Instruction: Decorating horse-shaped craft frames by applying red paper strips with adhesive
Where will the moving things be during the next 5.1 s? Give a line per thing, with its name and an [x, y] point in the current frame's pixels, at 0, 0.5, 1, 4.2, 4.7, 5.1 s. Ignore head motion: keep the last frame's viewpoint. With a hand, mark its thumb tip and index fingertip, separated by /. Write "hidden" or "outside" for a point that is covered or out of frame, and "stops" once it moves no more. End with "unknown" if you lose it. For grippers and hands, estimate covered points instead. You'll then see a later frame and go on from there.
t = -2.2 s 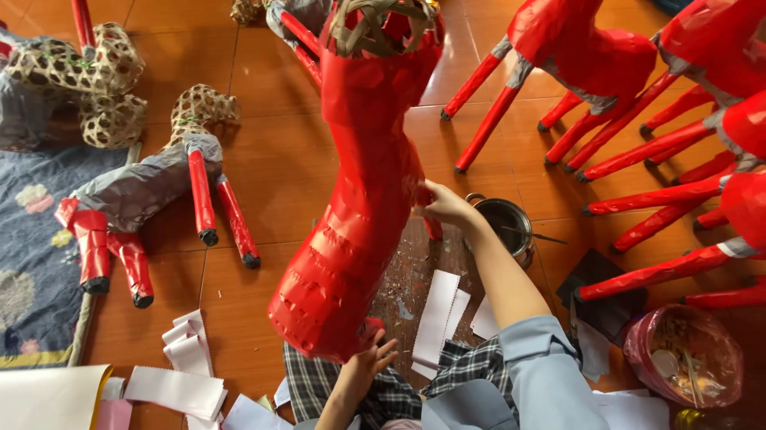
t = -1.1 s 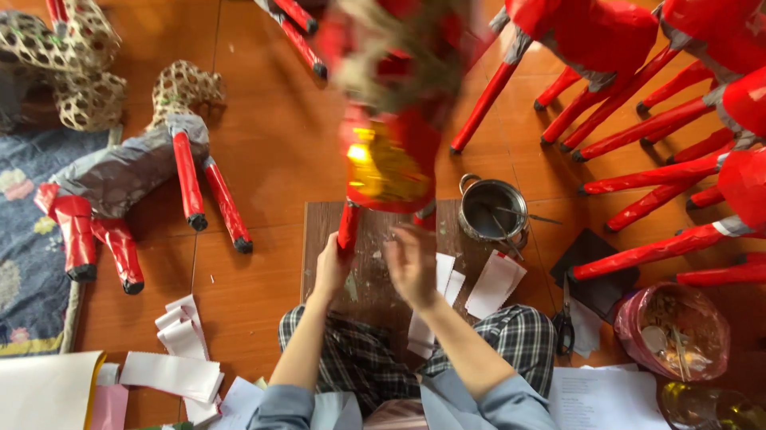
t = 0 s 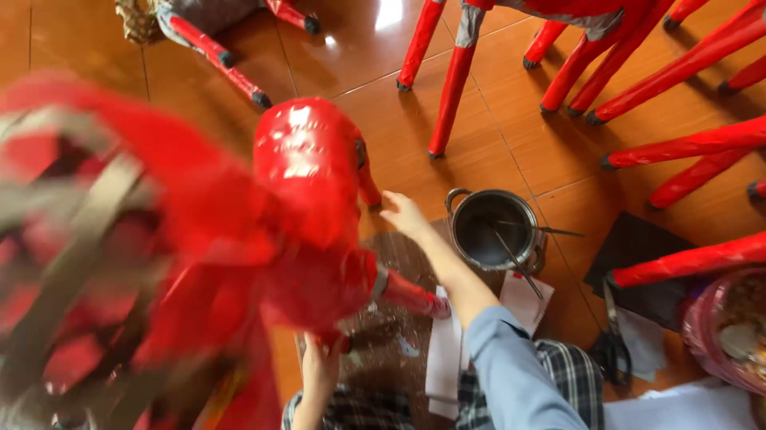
red paper horse with bare woven head and gold muzzle: [281, 245] [326, 198] [264, 257] outside stops
left hand: [341, 337]/[322, 332] [347, 337]/[331, 326] [354, 325]/[330, 317] [434, 403]/[428, 402] [240, 349]/[253, 325] [245, 279]/[265, 289]
right hand: [380, 213]/[383, 190] [384, 195]/[382, 171] [441, 268]/[444, 251] outside [258, 363]/[278, 370] [238, 334]/[273, 340]

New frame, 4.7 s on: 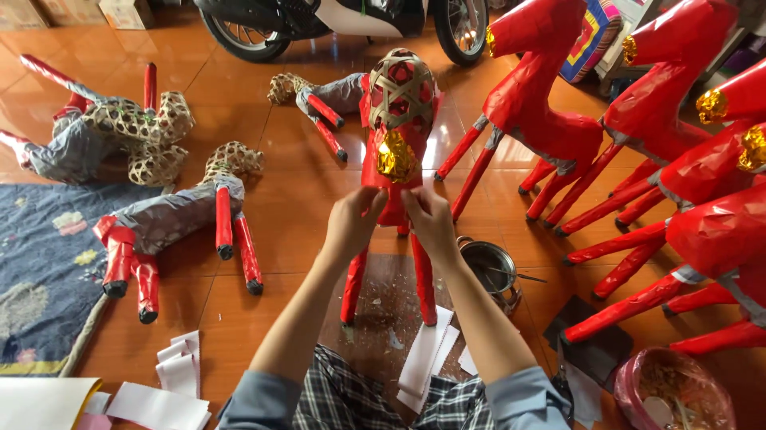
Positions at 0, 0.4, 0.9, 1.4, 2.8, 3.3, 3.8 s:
red paper strip with white back: [424, 352] [424, 352] [424, 352] [424, 352] [424, 352] [422, 354] [392, 347]
thin glue brush: [410, 391] [410, 391] [410, 391] [410, 391] hidden hidden [501, 280]
left hand: [387, 195]/[384, 200] [390, 176]/[387, 195] [393, 177]/[401, 184] [346, 318]/[344, 315] [369, 341]/[353, 319] [408, 375]/[407, 386] [387, 373]/[391, 363]
right hand: [405, 192]/[404, 208] [406, 173]/[410, 191] [402, 223]/[410, 232] [428, 349]/[428, 349] [410, 374]/[422, 363] [402, 394]/[404, 396] [502, 301]/[497, 287]

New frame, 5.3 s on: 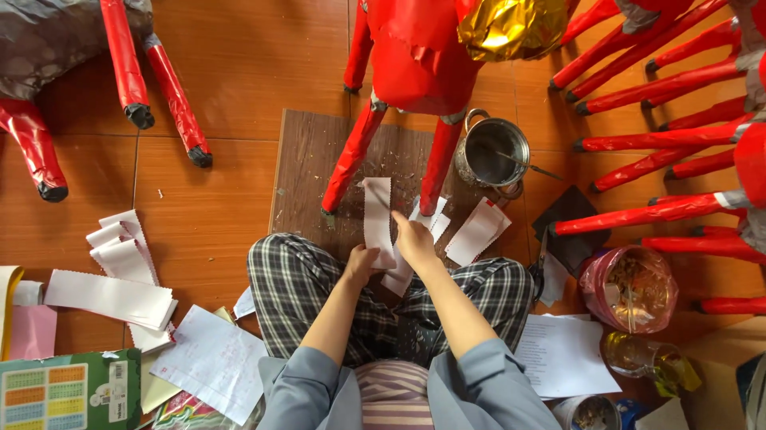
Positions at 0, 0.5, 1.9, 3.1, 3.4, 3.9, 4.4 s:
red paper horse with bare woven head and gold muzzle: [425, 60] [425, 60] [425, 60] outside [437, 0] [436, 60] [436, 60]
red paper strip with white back: [378, 222] [376, 221] [380, 218] [363, 229] [363, 207] [394, 238] [471, 263]
thin glue brush: [385, 205] [394, 286] [396, 211] [401, 285] [401, 285] [401, 285] hidden
left hand: [381, 246]/[372, 244] [372, 247]/[368, 249] [372, 259]/[379, 249] [361, 185]/[355, 161] [366, 182]/[358, 163] [379, 220]/[384, 214] [434, 256]/[420, 234]
right hand: [405, 231]/[394, 213] [420, 318]/[409, 301] [409, 245]/[402, 231] [422, 167]/[453, 132] [433, 180]/[441, 162] [450, 221]/[457, 196] [509, 244]/[512, 241]

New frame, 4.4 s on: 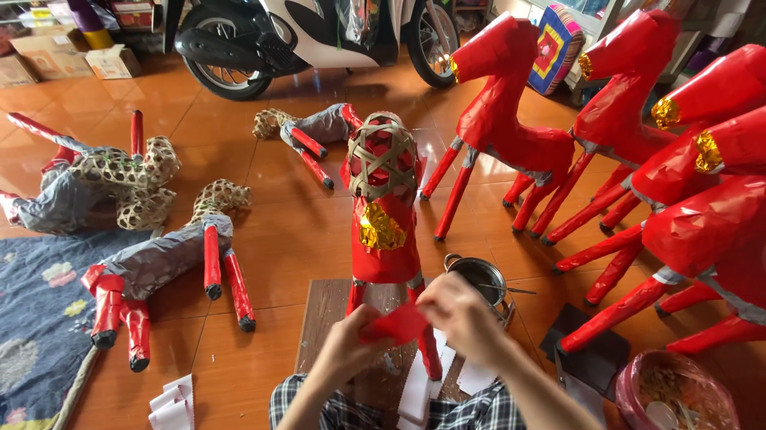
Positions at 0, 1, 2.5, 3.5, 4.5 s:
red paper strip with white back: [397, 325] [414, 129] [398, 105] [420, 143] [411, 192]
left hand: [392, 342]/[382, 327] [323, 148]/[329, 143] [290, 123]/[306, 107] [340, 169]/[345, 151] [351, 186]/[337, 159]
right hand: [419, 310]/[420, 307] [443, 137]/[436, 133] [491, 85]/[493, 78] [425, 148]/[429, 127] [420, 190]/[421, 161]

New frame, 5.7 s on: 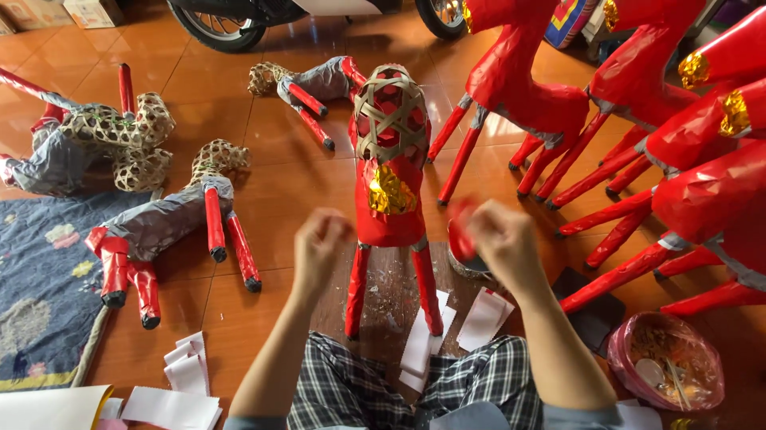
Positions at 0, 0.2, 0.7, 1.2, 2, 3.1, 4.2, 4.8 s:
red paper strip with white back: [462, 229] [411, 282] [404, 196] [368, 61] [418, 117] [420, 136] hidden hidden
left hand: [347, 217]/[352, 215] [412, 307]/[425, 247] [325, 233]/[326, 225] [293, 81]/[304, 58] [347, 120]/[356, 111] [352, 137]/[351, 113] [337, 174]/[338, 145] [368, 275]/[364, 253]
right hand: [458, 223]/[458, 235] [412, 300]/[436, 299] [488, 174]/[498, 177] [456, 61]/[446, 58] [429, 125]/[418, 116] [426, 143]/[421, 136] [433, 184]/[442, 152] [410, 243]/[415, 221]

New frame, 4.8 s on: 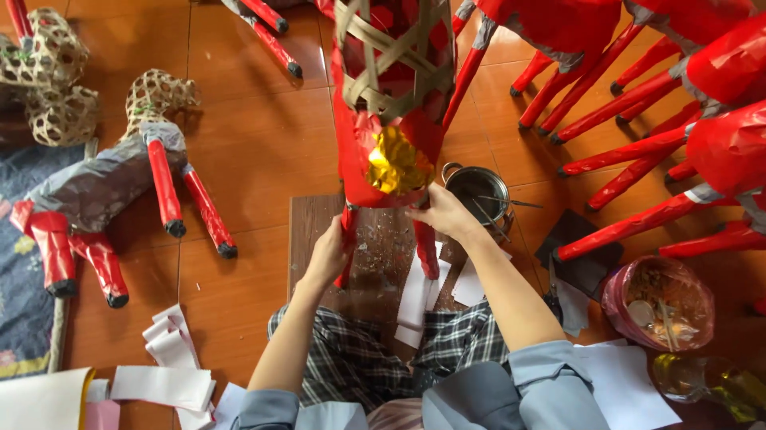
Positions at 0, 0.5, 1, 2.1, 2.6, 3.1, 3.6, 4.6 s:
red paper horse with bare woven head and gold muzzle: [389, 137] [375, 132] [538, 147] [405, 107] [404, 139] [406, 135] [412, 133] [402, 149]
left hand: [354, 245]/[348, 220] [352, 242]/[346, 216] [319, 200]/[272, 160] [372, 248]/[359, 209] [367, 249]/[362, 222] [372, 248]/[368, 217] [372, 240]/[361, 205] [394, 313]/[395, 309]
right hand: [403, 214]/[409, 186] [402, 201]/[402, 192] [373, 175]/[367, 153] [421, 195]/[409, 168] [414, 230]/[430, 196] [414, 222]/[438, 184] [421, 223]/[438, 184] [412, 311]/[412, 307]

